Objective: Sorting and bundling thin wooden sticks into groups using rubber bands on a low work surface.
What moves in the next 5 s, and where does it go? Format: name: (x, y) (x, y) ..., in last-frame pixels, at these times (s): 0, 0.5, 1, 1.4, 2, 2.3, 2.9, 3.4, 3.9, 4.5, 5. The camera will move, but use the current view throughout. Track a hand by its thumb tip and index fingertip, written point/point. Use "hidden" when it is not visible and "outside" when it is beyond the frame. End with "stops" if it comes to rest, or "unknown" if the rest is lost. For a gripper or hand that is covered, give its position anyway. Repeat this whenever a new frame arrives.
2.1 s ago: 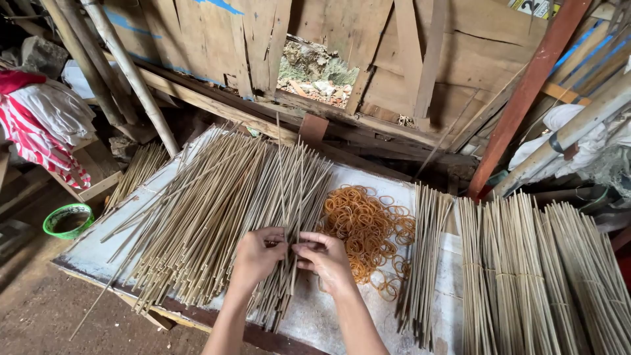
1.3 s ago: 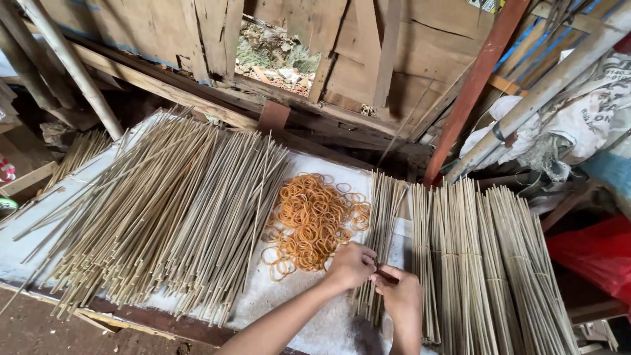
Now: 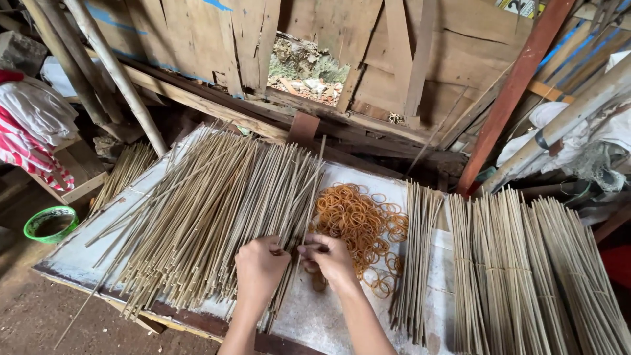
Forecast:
few thin wooden sticks: (306, 225) (398, 226) hidden hidden hidden hidden hidden hidden hidden hidden hidden
few thin wooden sticks: hidden hidden hidden hidden hidden (276, 229) (402, 234) hidden hidden hidden hidden
few thin wooden sticks: hidden hidden hidden hidden hidden hidden hidden hidden hidden (285, 220) (326, 220)
left hand: (277, 258)/(281, 239) (391, 270)/(399, 258) (402, 270)/(407, 262) (258, 243)/(257, 235) (243, 248)/(251, 245) (257, 246)/(262, 234) (391, 277)/(395, 263) (404, 277)/(403, 268) (247, 249)/(243, 246) (244, 254)/(243, 239) (324, 273)/(323, 257)
right hand: (301, 251)/(303, 241) (392, 261)/(394, 249) (414, 267)/(422, 268) (315, 267)/(313, 263) (271, 253)/(274, 262) (280, 252)/(275, 253) (397, 266)/(397, 259) (415, 266)/(416, 273) (281, 261)/(279, 258) (282, 252)/(285, 240) (325, 269)/(326, 252)

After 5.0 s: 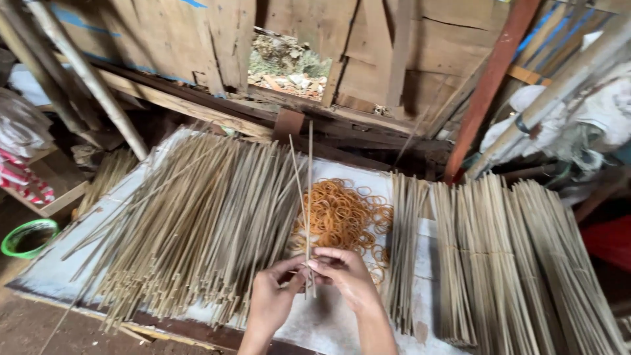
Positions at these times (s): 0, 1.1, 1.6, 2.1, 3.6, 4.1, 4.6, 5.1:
few thin wooden sticks: hidden hidden hidden hidden hidden hidden (269, 215) (384, 215)
left hand: (308, 271)/(307, 254) (282, 252)/(282, 243) (243, 268)/(245, 256) (251, 269)/(251, 249) (377, 243)/(378, 239) (245, 242)/(246, 239) (259, 239)/(257, 228) (379, 241)/(381, 231)
right hand: (310, 266)/(311, 249) (326, 267)/(328, 256) (255, 243)/(259, 238) (261, 239)/(264, 232) (388, 238)/(390, 227) (264, 232)/(266, 230) (278, 230)/(275, 224) (380, 231)/(383, 223)

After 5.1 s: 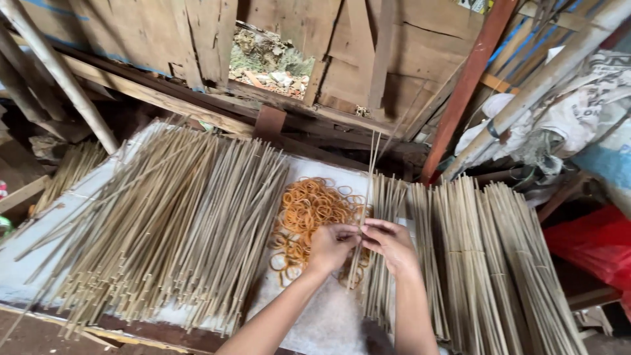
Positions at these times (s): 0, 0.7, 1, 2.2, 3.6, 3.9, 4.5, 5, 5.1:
few thin wooden sticks: hidden hidden hidden (242, 227) (386, 237) hidden hidden hidden hidden
left hand: (359, 239)/(361, 228) (354, 247)/(356, 244) (229, 228)/(227, 237) (223, 250)/(230, 242) (387, 259)/(387, 249) (383, 263)/(379, 249) (240, 247)/(235, 245) (252, 245)/(251, 235) (263, 243)/(263, 235)
right hand: (360, 228)/(363, 221) (371, 238)/(372, 235) (284, 244)/(279, 237) (241, 235)/(240, 232) (383, 245)/(388, 235) (381, 245)/(390, 234) (273, 239)/(275, 232) (266, 241)/(269, 232) (275, 235)/(274, 228)

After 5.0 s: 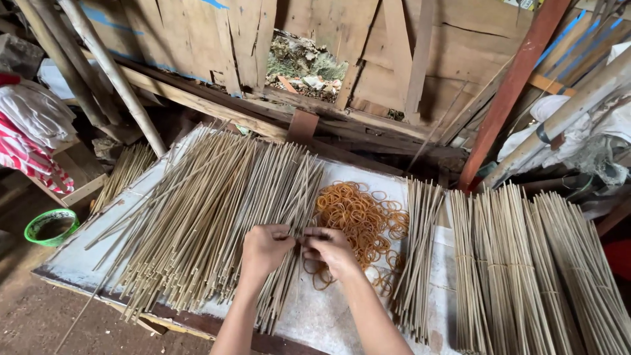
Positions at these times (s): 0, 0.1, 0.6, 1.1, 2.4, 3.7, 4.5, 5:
few thin wooden sticks: (298, 229) (309, 226) (407, 235) hidden hidden hidden hidden hidden
few thin wooden sticks: hidden hidden hidden hidden (302, 238) (419, 251) hidden hidden
left hand: (291, 245)/(290, 236) (302, 245)/(302, 236) (407, 262)/(406, 238) (418, 264)/(421, 246) (259, 242)/(265, 229) (423, 265)/(417, 252) (266, 246)/(263, 242) (274, 249)/(274, 238)
right hand: (304, 243)/(306, 234) (313, 237)/(311, 231) (402, 239)/(409, 231) (422, 248)/(428, 239) (300, 244)/(303, 238) (418, 253)/(423, 247) (288, 238)/(287, 240) (287, 226)/(287, 226)

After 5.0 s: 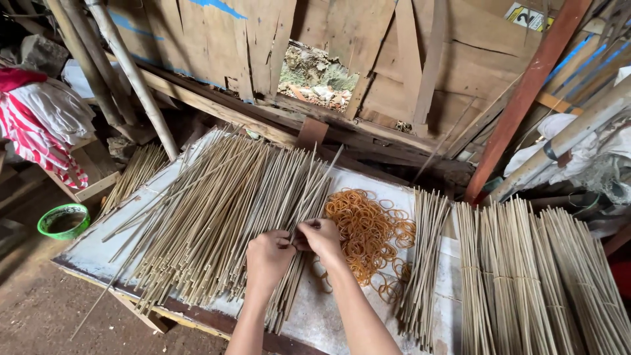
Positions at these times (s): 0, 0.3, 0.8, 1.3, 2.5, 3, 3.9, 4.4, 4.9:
few thin wooden sticks: (299, 222) (343, 211) (424, 260) hidden hidden hidden hidden hidden hidden
few thin wooden sticks: hidden hidden hidden hidden (322, 231) (409, 235) hidden hidden hidden
left hand: (289, 249)/(289, 239) (336, 249)/(340, 236) (425, 276)/(425, 262) (409, 261)/(411, 256) (297, 261)/(297, 248) (403, 284)/(407, 264) (410, 269)/(409, 259) (280, 259)/(284, 261) (277, 265)/(290, 264)
right hand: (300, 227)/(300, 228) (340, 224)/(343, 218) (424, 255)/(427, 247) (412, 248)/(414, 239) (316, 254)/(313, 243) (404, 268)/(403, 253) (410, 258)/(410, 250) (301, 241)/(303, 247) (317, 235)/(320, 227)

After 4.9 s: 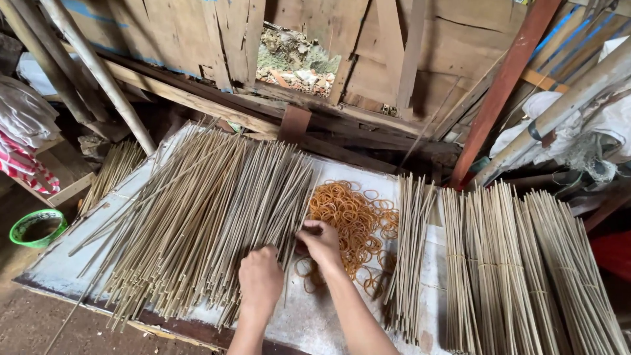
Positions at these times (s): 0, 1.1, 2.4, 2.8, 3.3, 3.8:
few thin wooden sticks: (300, 227) (401, 241) hidden hidden hidden hidden
few thin wooden sticks: hidden hidden (291, 236) (328, 223) (405, 249) hidden
left hand: (259, 267)/(273, 265) (408, 277)/(401, 263) (267, 243)/(279, 245) (321, 231)/(323, 225) (399, 252)/(405, 244) (390, 243)/(397, 238)
right hand: (299, 235)/(302, 225) (397, 243)/(402, 233) (291, 248)/(298, 246) (325, 249)/(326, 236) (400, 259)/(400, 250) (400, 254)/(397, 240)

